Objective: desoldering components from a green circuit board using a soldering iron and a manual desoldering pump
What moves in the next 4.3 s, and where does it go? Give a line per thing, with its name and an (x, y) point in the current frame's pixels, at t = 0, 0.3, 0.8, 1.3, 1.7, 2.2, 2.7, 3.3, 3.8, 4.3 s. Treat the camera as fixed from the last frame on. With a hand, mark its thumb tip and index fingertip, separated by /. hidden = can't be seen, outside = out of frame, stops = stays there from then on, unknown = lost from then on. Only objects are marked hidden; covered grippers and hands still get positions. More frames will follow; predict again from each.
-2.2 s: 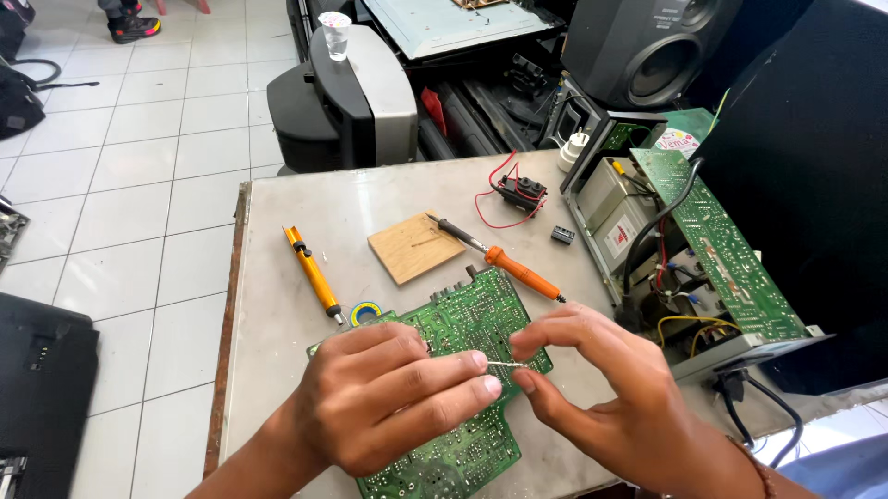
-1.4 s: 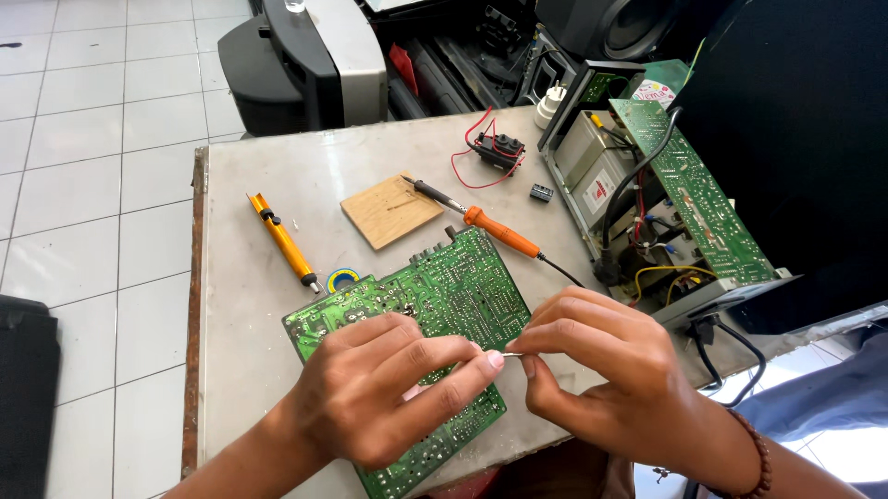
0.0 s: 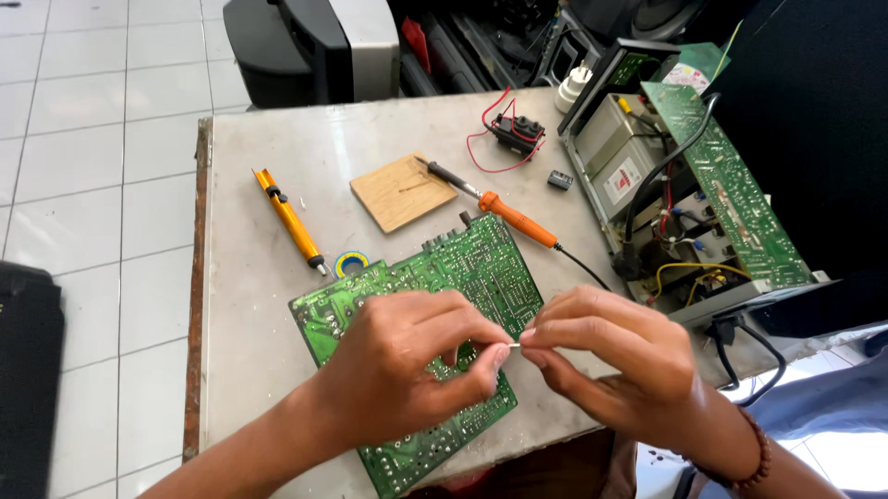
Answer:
orange desoldering pump: (289, 219) (289, 219) (275, 213) (242, 162) (433, 244) (537, 419) (535, 469) (539, 410) (526, 420) (520, 416)
black pump nozzle cap: (316, 262) (302, 258) (291, 255) (325, 264) hidden hidden hidden hidden hidden hidden
thin silver metal pin: (515, 345) (517, 307) (510, 339) (508, 318) (531, 372) stops
left hand: (507, 345)/(505, 346) (425, 270)/(420, 265) (298, 220)/(260, 247) (297, 196)/(314, 210) (390, 291)/(420, 231) (509, 454)/(489, 384) (494, 463)/(444, 441) (488, 352)/(448, 400) (473, 374)/(445, 410) (470, 383)/(454, 398)
right hand: (526, 360)/(525, 341) (537, 316)/(541, 302) (530, 343)/(532, 338) (527, 328)/(527, 324) (548, 383)/(539, 374) (576, 427)/(541, 450) (551, 486)/(525, 494) (533, 423)/(530, 368) (568, 414)/(535, 373) (543, 441)/(525, 391)

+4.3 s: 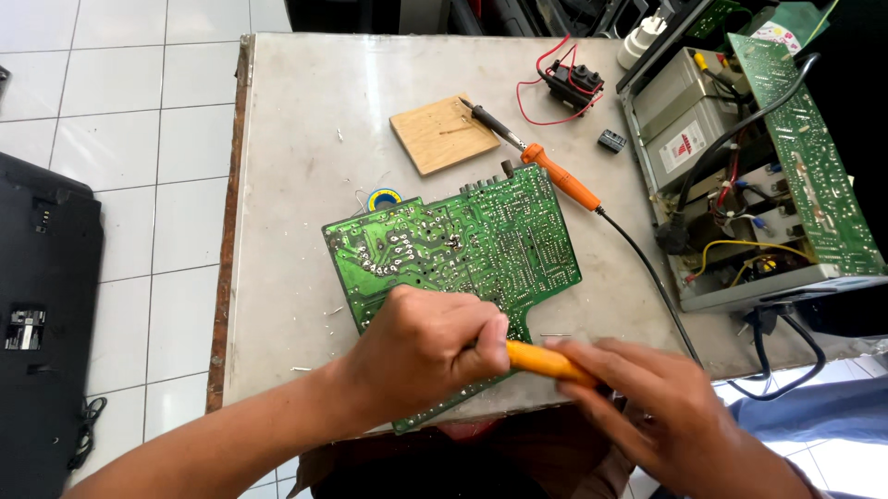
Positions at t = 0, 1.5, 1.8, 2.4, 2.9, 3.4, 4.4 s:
orange desoldering pump: (558, 365) (558, 331) (564, 349) (565, 343) (577, 342) (703, 334) (782, 360)
black pump nozzle cap: hidden (477, 328) (482, 344) (472, 334) (466, 333) (296, 134) (343, 208)
left hand: (506, 328)/(485, 343) (486, 288)/(445, 357) (497, 301)/(442, 367) (486, 294)/(428, 354) (477, 290)/(418, 351) (303, 139)/(284, 141) (342, 218)/(349, 201)
right hand: (569, 398)/(558, 346) (563, 342)/(569, 294) (573, 341)/(607, 341) (590, 334)/(597, 329) (592, 332)/(599, 340) (693, 346)/(735, 319) (820, 326)/(739, 295)

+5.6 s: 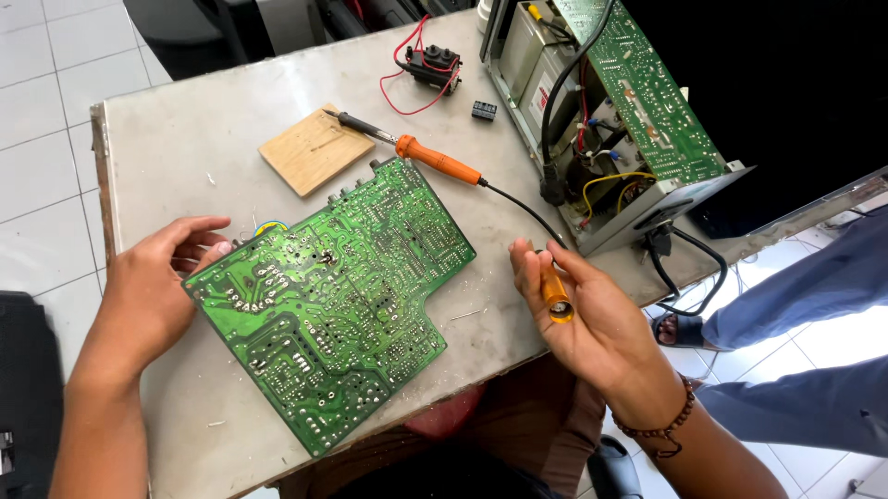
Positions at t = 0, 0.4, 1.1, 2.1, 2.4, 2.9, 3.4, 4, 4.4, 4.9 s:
orange desoldering pump: (552, 286) (551, 285) (565, 257) (605, 285) (589, 292) (571, 293) (447, 314) outside outside (122, 53)
orange-handled soldering iron: (407, 146) (407, 146) (407, 146) (407, 146) (407, 146) (407, 146) (407, 146) (407, 146) (415, 130) (360, 116)
left hand: (224, 250)/(230, 229) (187, 226)/(184, 198) (453, 385)/(471, 362) (446, 329)/(463, 300) (450, 324)/(457, 324) (474, 328)/(487, 308) (391, 358)/(423, 281) outside outside (89, 41)/(84, 31)
right hand: (550, 242)/(526, 247) (556, 229)/(516, 236) (595, 198)/(571, 224) (595, 228)/(608, 231) (597, 249)/(597, 239) (583, 249)/(581, 241) (457, 300)/(402, 275) (443, 169)/(442, 142) (437, 157)/(447, 157) (376, 141)/(371, 111)

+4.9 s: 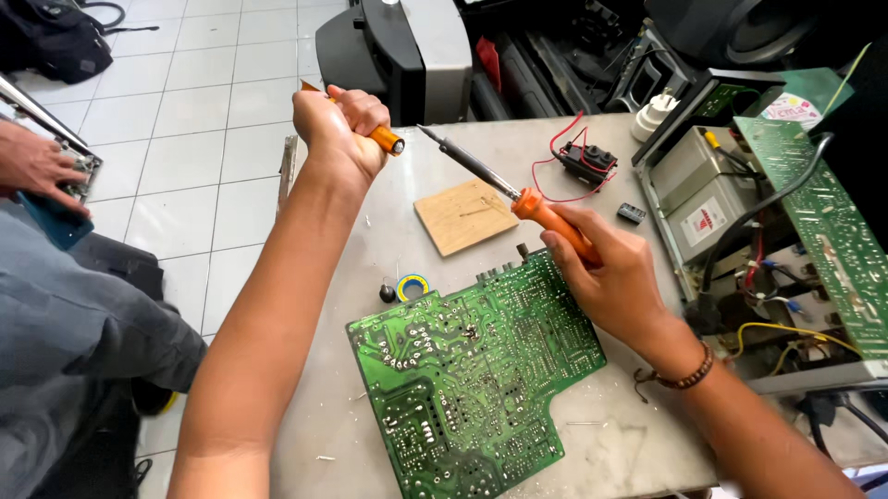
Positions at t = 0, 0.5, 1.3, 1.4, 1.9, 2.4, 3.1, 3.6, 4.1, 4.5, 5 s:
orange desoldering pump: (352, 118) (355, 132) (355, 132) (356, 132) (357, 131) (358, 132) (358, 135) (355, 133) (353, 133) (367, 139) (366, 132)
orange-handled soldering iron: (527, 205) (521, 224) (521, 231) (520, 233) (522, 230) (525, 227) (524, 230) (522, 230) (522, 230) (534, 225) (556, 217)
left hand: (333, 106)/(335, 99) (333, 122)/(334, 117) (336, 123)/(335, 117) (336, 124)/(335, 117) (337, 122)/(336, 117) (341, 123)/(340, 116) (340, 126)/(338, 119) (333, 123)/(334, 117) (333, 126)/(334, 117) (352, 127)/(341, 130) (352, 109)/(341, 117)
right hand: (550, 239)/(551, 210) (542, 247)/(539, 227) (543, 251)/(538, 235) (543, 253)/(540, 236) (545, 252)/(542, 236) (547, 250)/(543, 237) (548, 252)/(546, 238) (546, 253)/(545, 239) (546, 254)/(541, 238) (557, 248)/(552, 233) (580, 243)/(576, 229)

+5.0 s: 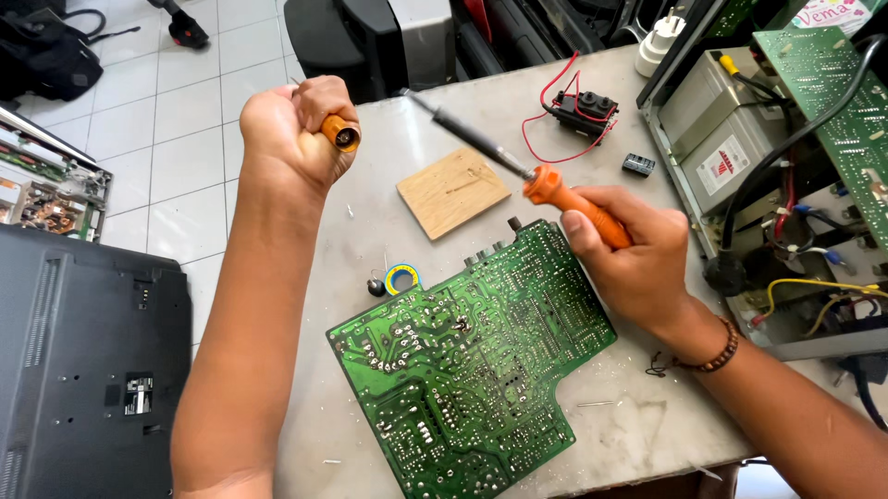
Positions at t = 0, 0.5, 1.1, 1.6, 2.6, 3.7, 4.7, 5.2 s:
orange desoldering pump: (325, 116) (299, 122) (276, 130) (256, 82) (381, 69) (397, 78) (358, 68) (364, 71)
orange-handled soldering iron: (544, 184) (535, 174) (540, 168) (553, 156) (556, 188) (550, 187) (548, 177) (543, 180)
left hand: (306, 93)/(293, 105) (263, 61)/(274, 50) (223, 63)/(223, 49) (146, 1)/outside (353, 42)/(358, 44) (372, 53)/(372, 61) (331, 45)/(338, 49) (337, 43)/(347, 49)
right hand: (570, 213)/(566, 196) (552, 196)/(550, 190) (543, 203)/(553, 199) (565, 189)/(568, 179) (554, 206)/(561, 213) (549, 206)/(555, 213) (544, 195)/(574, 202) (540, 200)/(574, 203)

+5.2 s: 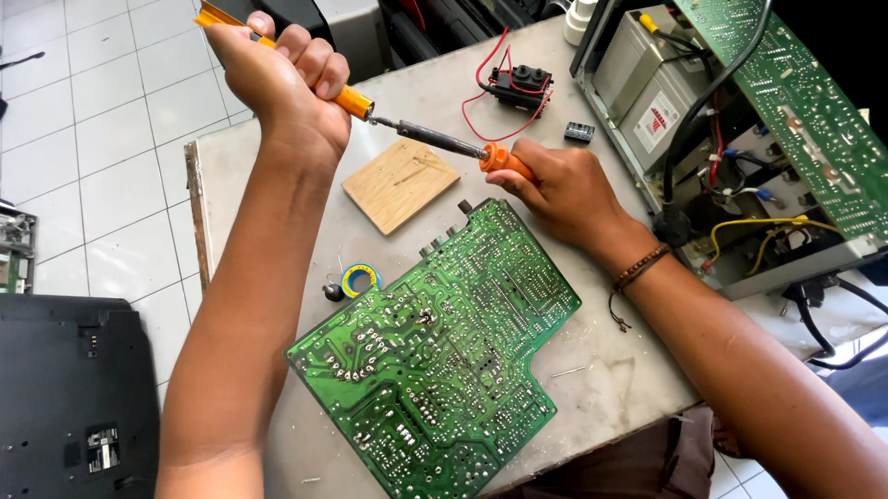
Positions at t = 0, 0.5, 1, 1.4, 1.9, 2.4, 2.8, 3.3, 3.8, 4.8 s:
orange desoldering pump: (289, 64) (290, 63) (287, 70) (306, 77) (303, 72) (299, 72) (319, 74) (328, 86) (339, 88) (313, 71)
orange-handled soldering iron: (494, 158) (496, 157) (513, 141) (503, 153) (499, 156) (500, 159) (504, 150) (499, 159) (512, 145) (488, 173)
left hand: (253, 36)/(265, 41) (255, 35)/(268, 45) (247, 42)/(260, 45) (280, 62)/(281, 56) (270, 51)/(276, 49) (264, 53)/(271, 52) (287, 49)/(292, 41) (296, 59)/(300, 46) (318, 65)/(308, 57) (284, 26)/(286, 8)
right hand: (494, 178)/(527, 178) (493, 177)/(530, 178) (509, 159)/(535, 171) (501, 176)/(536, 173) (496, 177)/(533, 174) (498, 182)/(536, 179) (502, 167)/(533, 169) (492, 177)/(523, 182) (509, 162)/(537, 169) (499, 158)/(526, 182)

